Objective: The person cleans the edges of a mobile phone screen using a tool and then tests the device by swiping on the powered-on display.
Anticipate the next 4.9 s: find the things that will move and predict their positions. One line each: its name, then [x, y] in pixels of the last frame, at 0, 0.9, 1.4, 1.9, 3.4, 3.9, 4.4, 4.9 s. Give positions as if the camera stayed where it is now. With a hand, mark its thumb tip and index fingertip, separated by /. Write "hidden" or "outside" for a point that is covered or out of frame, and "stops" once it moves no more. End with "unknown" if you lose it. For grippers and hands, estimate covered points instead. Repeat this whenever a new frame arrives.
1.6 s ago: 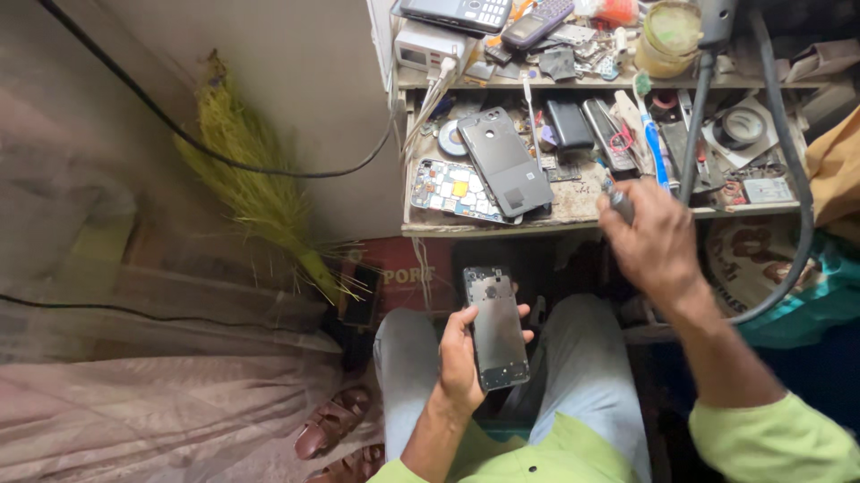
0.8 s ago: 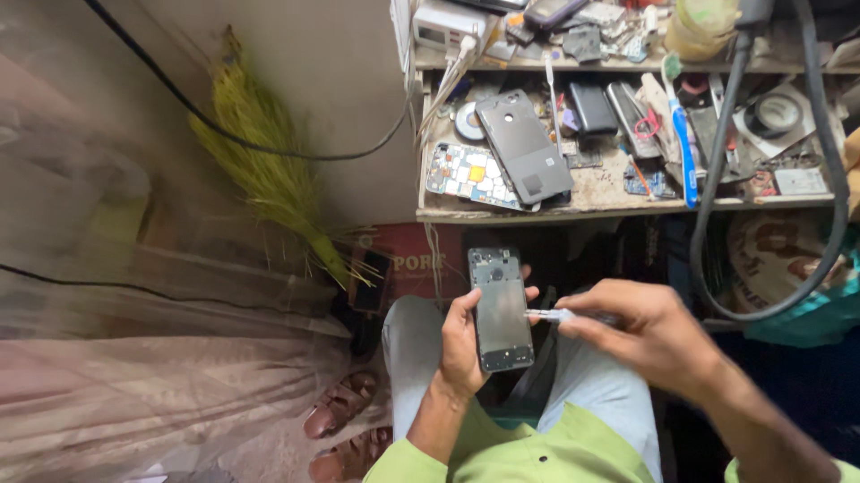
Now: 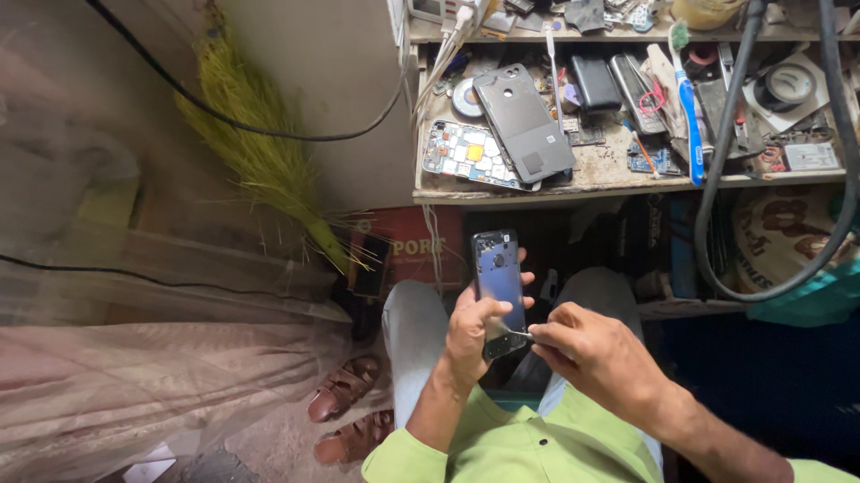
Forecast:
small precision screwdriver: [543, 339] [535, 341] [535, 340] [537, 337] [545, 326] [530, 337] [643, 152] [628, 174]
left hand: [502, 305]/[515, 257] [502, 313]/[513, 267] [499, 309]/[507, 266] [496, 304]/[505, 264] [490, 301]/[507, 259] [492, 304]/[510, 259] [493, 310]/[514, 260] [483, 306]/[502, 255]
right hand: [538, 350]/[538, 335] [529, 353]/[543, 337] [528, 352]/[533, 331] [528, 351]/[523, 319] [531, 338]/[528, 316] [523, 345]/[523, 327] [620, 164]/[633, 156] [616, 200]/[615, 167]

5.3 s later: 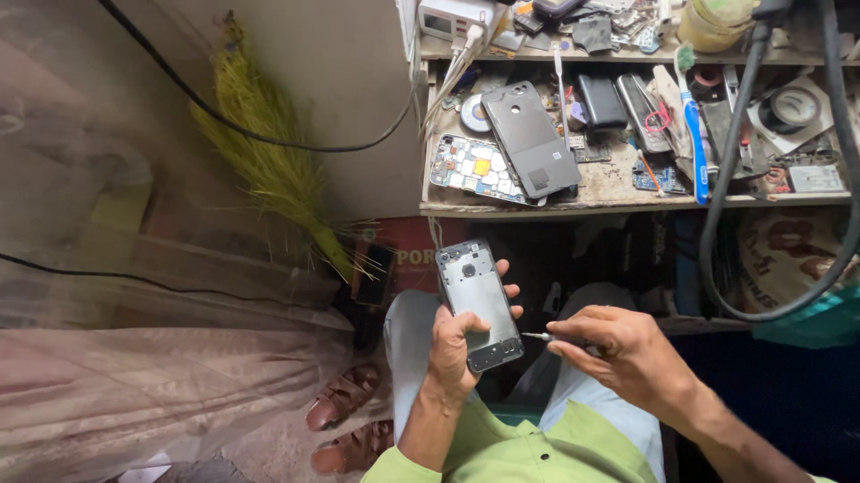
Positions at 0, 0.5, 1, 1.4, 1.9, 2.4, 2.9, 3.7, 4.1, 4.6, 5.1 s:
smartphone without back cover: [478, 306] [480, 306] [484, 304] [482, 303] [481, 303] [481, 303] [482, 303] [497, 316] [490, 319] [492, 298] [491, 298]
small precision screwdriver: [562, 341] [553, 347] [539, 345] [539, 341] [539, 340] [545, 336] [544, 333] [670, 180] [640, 168] [576, 283] [526, 363]
left hand: [480, 325]/[490, 263] [483, 329]/[497, 267] [490, 332]/[492, 270] [488, 328]/[491, 268] [487, 327]/[492, 267] [487, 321]/[497, 265] [486, 319]/[498, 265] [495, 334]/[510, 276] [489, 337]/[505, 281] [475, 302]/[504, 258] [478, 303]/[508, 262]
right hand: [555, 351]/[553, 329] [540, 354]/[542, 334] [537, 356]/[544, 348] [530, 358]/[538, 335] [535, 350]/[533, 334] [535, 350]/[538, 326] [533, 344]/[538, 326] [651, 185]/[647, 170] [622, 170]/[627, 158] [589, 305]/[577, 274] [514, 375]/[515, 353]

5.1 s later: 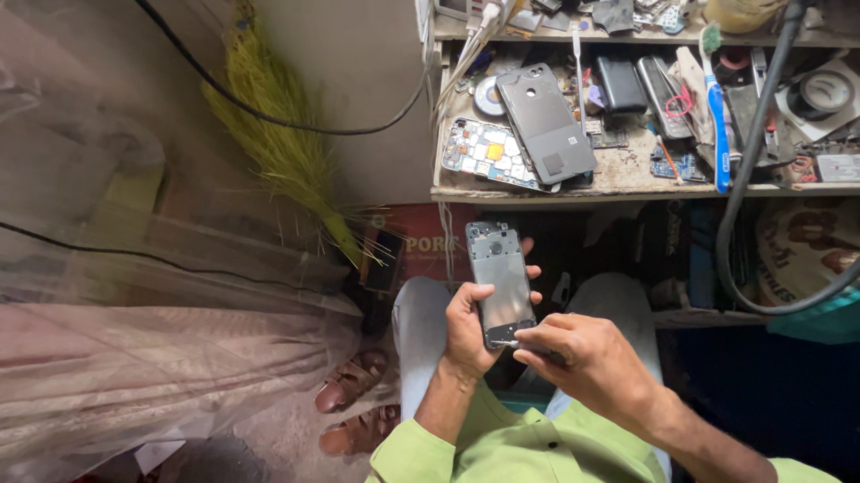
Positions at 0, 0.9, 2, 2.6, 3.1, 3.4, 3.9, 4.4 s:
small precision screwdriver: [533, 347] [534, 344] [531, 337] [581, 265] [670, 139] [659, 132] [563, 320] [561, 301]
left hand: [486, 288]/[518, 247] [498, 290]/[513, 269] [494, 283]/[508, 259] [490, 281]/[514, 258] [491, 283]/[516, 252] [488, 285]/[517, 250] [483, 275]/[514, 247] [545, 304]/[483, 246]
right hand: [521, 360]/[522, 338] [525, 363]/[522, 328] [518, 351]/[517, 325] [581, 277]/[582, 260] [648, 144]/[652, 132] [644, 140]/[643, 130] [554, 329]/[542, 304] [574, 308]/[559, 300]

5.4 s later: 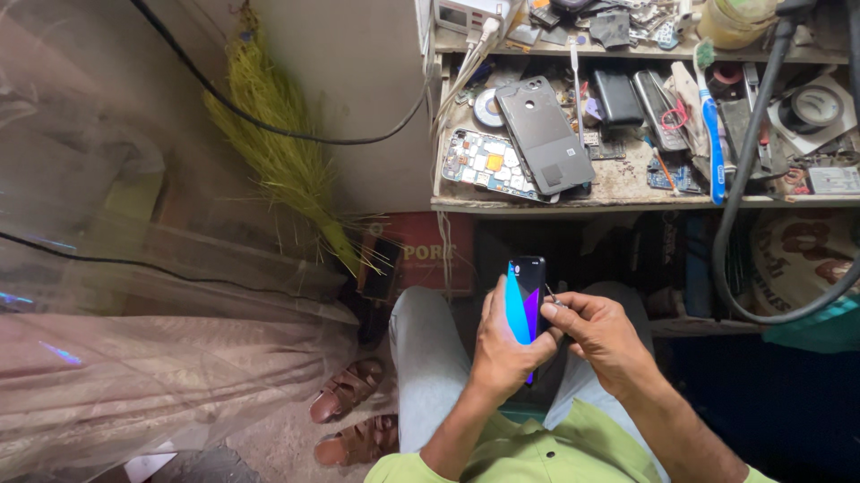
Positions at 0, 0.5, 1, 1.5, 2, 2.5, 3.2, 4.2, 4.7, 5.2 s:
smartphone without back cover: [524, 311] [524, 310] [521, 317] [519, 310] [494, 295] [494, 300] [499, 304] [495, 299] [491, 299] [491, 313]
small precision screwdriver: [555, 302] [555, 301] [555, 304] [554, 302] [553, 347] [528, 364] [530, 366] [533, 357] [540, 353] [689, 165]
left hand: [557, 332]/[512, 273] [556, 331]/[509, 272] [552, 332]/[546, 296] [540, 325]/[543, 297] [478, 295]/[517, 261] [483, 305]/[519, 267] [495, 314]/[514, 276] [491, 303]/[507, 283] [484, 301]/[512, 269] [481, 315]/[503, 269]
right hand: [550, 308]/[542, 309] [549, 307]/[541, 309] [555, 309]/[539, 306] [554, 310]/[538, 304] [549, 362]/[549, 330] [522, 375]/[521, 354] [518, 379]/[523, 360] [520, 370]/[517, 340] [533, 367]/[528, 342] [667, 167]/[665, 155]

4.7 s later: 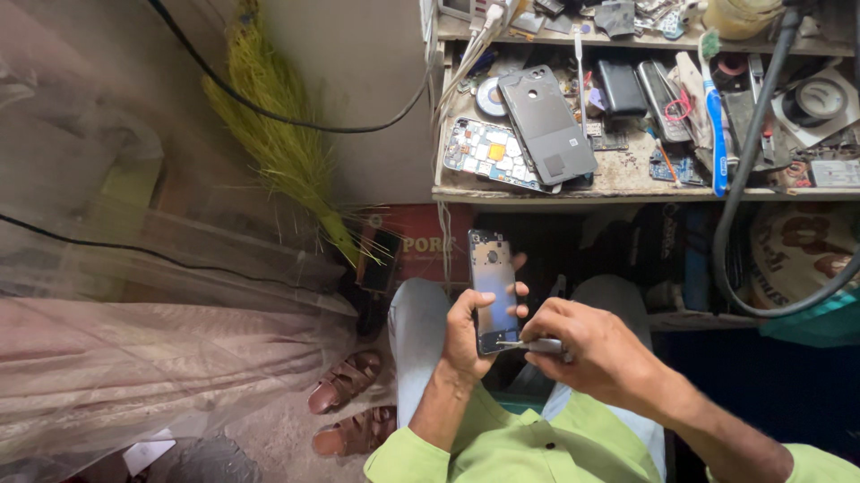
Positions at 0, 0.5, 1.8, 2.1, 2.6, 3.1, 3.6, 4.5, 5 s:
small precision screwdriver: [542, 346] [695, 159] [534, 349] [533, 352] [523, 353] [529, 347] [534, 344] [538, 340] [566, 310]
left hand: [485, 294]/[514, 262] [482, 308]/[505, 263] [469, 300]/[502, 250] [479, 304]/[505, 255] [486, 307]/[504, 265] [486, 302]/[506, 261] [486, 297]/[507, 261] [479, 297]/[512, 252] [480, 297]/[512, 250]
right hand: [534, 361]/[530, 335] [672, 161]/[671, 149] [526, 358]/[519, 336] [524, 362]/[517, 343] [518, 369]/[514, 340] [522, 364]/[510, 328] [521, 359]/[517, 327] [529, 354]/[521, 333] [560, 322]/[555, 297]

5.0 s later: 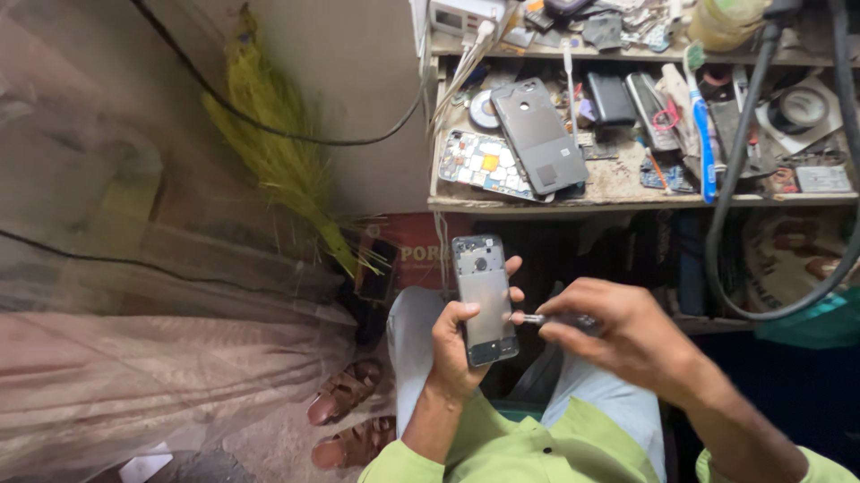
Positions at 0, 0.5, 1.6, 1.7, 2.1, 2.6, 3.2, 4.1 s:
small precision screwdriver: [558, 321] [657, 157] [599, 272] [581, 319] [560, 341] [545, 341] [544, 342] [554, 336]
left hand: [472, 309]/[504, 261] [476, 312]/[506, 257] [467, 309]/[486, 255] [466, 310]/[485, 255] [468, 313]/[482, 256] [483, 323]/[494, 265] [475, 318]/[489, 264] [472, 315]/[485, 260]
right hand: [552, 332]/[547, 307] [643, 166]/[643, 156] [609, 294]/[605, 268] [575, 332]/[569, 311] [548, 350]/[542, 331] [533, 349]/[546, 345] [537, 358]/[532, 323] [543, 350]/[542, 332]

